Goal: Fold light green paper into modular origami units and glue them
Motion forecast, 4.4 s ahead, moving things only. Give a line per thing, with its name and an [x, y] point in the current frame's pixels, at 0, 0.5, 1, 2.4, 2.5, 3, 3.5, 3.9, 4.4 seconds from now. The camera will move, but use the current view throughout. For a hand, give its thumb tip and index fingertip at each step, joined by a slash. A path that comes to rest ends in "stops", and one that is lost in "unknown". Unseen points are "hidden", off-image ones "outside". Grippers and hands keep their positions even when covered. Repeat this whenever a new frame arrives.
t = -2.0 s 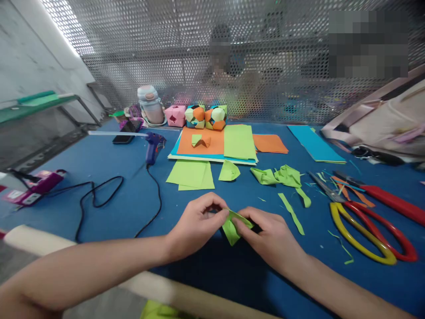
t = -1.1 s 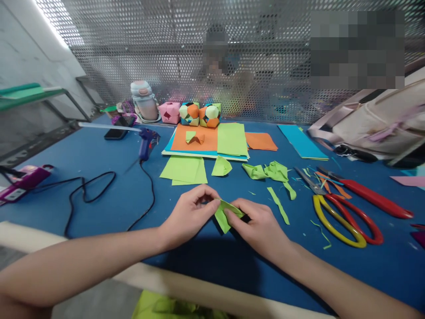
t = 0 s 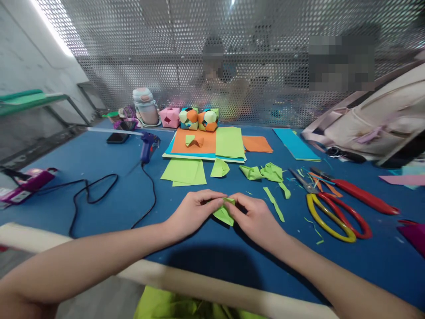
light green folded origami unit: [225, 212] [224, 214] [222, 212] [221, 215] [220, 208] [202, 167] [193, 165] [189, 160] [193, 164]
light green folded origami unit: [220, 169] [220, 169] [220, 169] [220, 169] [220, 169] [223, 166] [213, 164] [212, 159] [202, 166]
left hand: [224, 201]/[229, 200] [221, 202]/[224, 208] [218, 201]/[217, 208] [217, 210]/[212, 208] [213, 203]/[209, 202] [198, 165]/[192, 167] [193, 163]/[187, 164] [189, 158]/[184, 160] [193, 160]/[187, 164]
right hand: [227, 203]/[226, 211] [229, 203]/[225, 213] [224, 204]/[229, 216] [227, 203]/[230, 215] [235, 197]/[231, 209] [219, 166]/[225, 162] [216, 159]/[216, 163] [215, 154]/[214, 158] [199, 163]/[198, 164]

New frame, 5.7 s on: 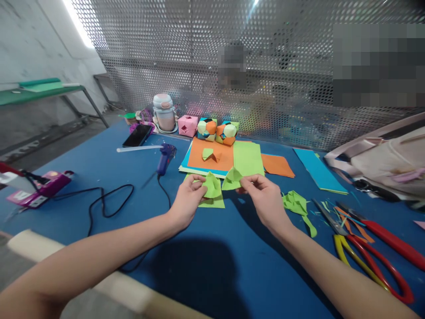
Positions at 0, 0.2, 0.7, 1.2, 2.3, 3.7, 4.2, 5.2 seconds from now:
light green folded origami unit: [212, 186] [215, 192] [220, 204] [221, 204] [216, 199] [218, 207] [219, 202] [218, 201]
light green folded origami unit: [232, 180] [232, 182] [225, 199] [224, 200] [222, 199] [222, 204] [223, 198] [223, 196]
left hand: [211, 188]/[205, 181] [214, 184]/[208, 184] [219, 194]/[216, 196] [215, 195]/[216, 194] [217, 204]/[222, 196] [219, 207]/[222, 199] [221, 200]/[222, 192] [217, 196]/[214, 196]
right hand: [241, 180]/[242, 185] [240, 181]/[242, 187] [226, 196]/[229, 201] [228, 193]/[229, 199] [230, 196]/[229, 200] [226, 198]/[228, 195] [227, 199]/[227, 204] [225, 198]/[229, 208]

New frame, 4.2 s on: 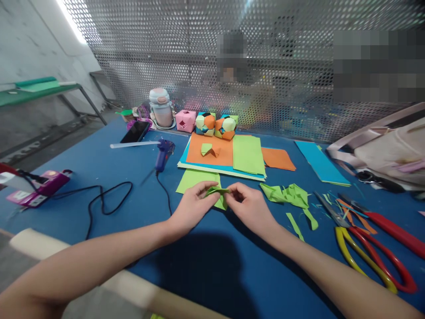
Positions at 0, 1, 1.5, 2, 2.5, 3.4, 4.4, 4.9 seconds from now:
light green folded origami unit: [218, 198] [216, 196] [214, 198] [214, 200] [216, 201] [210, 199] [183, 193] [171, 184]
light green folded origami unit: [221, 193] [222, 191] [221, 193] [219, 195] [221, 198] [216, 198] [190, 194] [176, 181]
left hand: [219, 195]/[221, 187] [216, 191]/[212, 191] [219, 192]/[217, 193] [215, 197]/[218, 203] [213, 199]/[221, 196] [214, 189]/[213, 200] [186, 181]/[194, 180] [170, 173]/[178, 176]
right hand: [226, 194]/[226, 199] [223, 193]/[228, 203] [220, 195]/[225, 204] [223, 197]/[227, 207] [220, 201]/[228, 214] [219, 191]/[220, 190] [189, 181]/[191, 190] [175, 152]/[175, 156]

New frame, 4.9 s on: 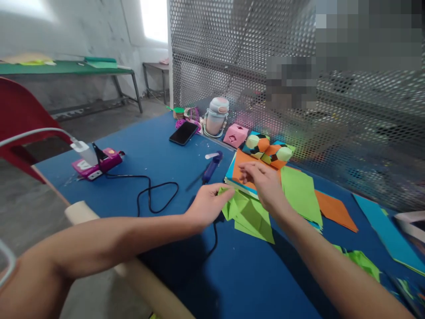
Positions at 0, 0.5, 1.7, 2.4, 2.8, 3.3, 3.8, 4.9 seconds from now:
light green folded origami unit: [232, 205] [244, 238] [235, 215] [237, 228] [237, 228] [235, 226] [235, 227] [236, 220]
light green folded origami unit: [240, 204] [256, 236] [243, 214] [244, 226] [244, 227] [243, 225] [243, 227] [245, 221]
blue hot glue gun: [214, 164] [210, 161] [325, 259] [291, 266] [291, 271] [287, 267] [286, 271] [333, 269]
left hand: [236, 193]/[240, 197] [249, 222]/[255, 222] [239, 201]/[243, 207] [242, 212]/[248, 219] [241, 214]/[246, 220] [239, 213]/[244, 220] [240, 214]/[244, 221] [243, 208]/[243, 213]
right hand: [240, 169]/[235, 172] [202, 160]/[209, 167] [299, 258]/[295, 254] [274, 262]/[274, 263] [273, 265]/[272, 267] [272, 265]/[272, 266] [272, 270]/[270, 266] [297, 260]/[296, 289]

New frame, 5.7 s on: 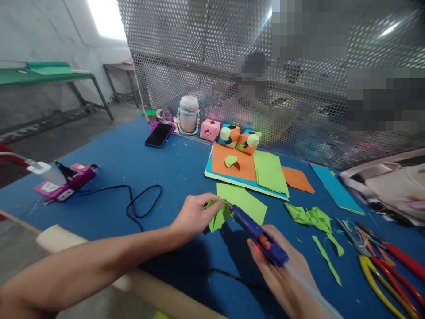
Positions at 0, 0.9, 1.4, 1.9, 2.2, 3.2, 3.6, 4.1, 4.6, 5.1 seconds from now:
light green folded origami unit: [218, 214] [210, 196] [238, 264] [224, 187] [243, 176] [238, 186] [239, 184] [241, 184] [239, 189] [243, 186]
light green folded origami unit: [224, 212] [218, 193] [255, 262] [235, 185] [252, 175] [244, 188] [245, 186] [246, 186] [244, 190] [247, 188]
blue hot glue gun: [260, 237] [245, 234] stops
left hand: [220, 202]/[226, 207] [215, 181]/[217, 183] [243, 233]/[247, 239] [230, 176]/[232, 175] [249, 166]/[247, 169] [244, 174]/[243, 178] [244, 174]/[242, 180] [247, 173]/[245, 178] [242, 177]/[244, 180] [240, 177]/[242, 181]
right hand: [251, 239]/[252, 241] [249, 248]/[242, 228] unknown

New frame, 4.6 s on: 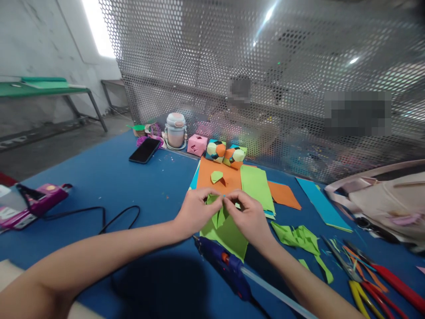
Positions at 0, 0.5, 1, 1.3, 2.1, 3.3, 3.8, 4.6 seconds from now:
light green folded origami unit: [218, 212] [223, 209] [223, 196] [224, 200] [221, 204] [221, 205] [216, 192] [199, 202]
light green folded origami unit: [222, 214] [226, 210] [228, 194] [228, 198] [225, 203] [225, 204] [220, 192] [204, 201]
left hand: [221, 199]/[224, 202] [220, 199]/[223, 202] [215, 193]/[217, 194] [222, 200]/[224, 194] [221, 194]/[222, 198] [224, 194]/[225, 195] [218, 186]/[217, 184] [202, 195]/[201, 193]
right hand: [225, 199]/[227, 208] [228, 200]/[224, 205] [226, 196]/[226, 200] [225, 199]/[227, 205] [227, 195]/[220, 188] [226, 194]/[226, 197] [264, 262]/[243, 238] [227, 280]/[222, 271]

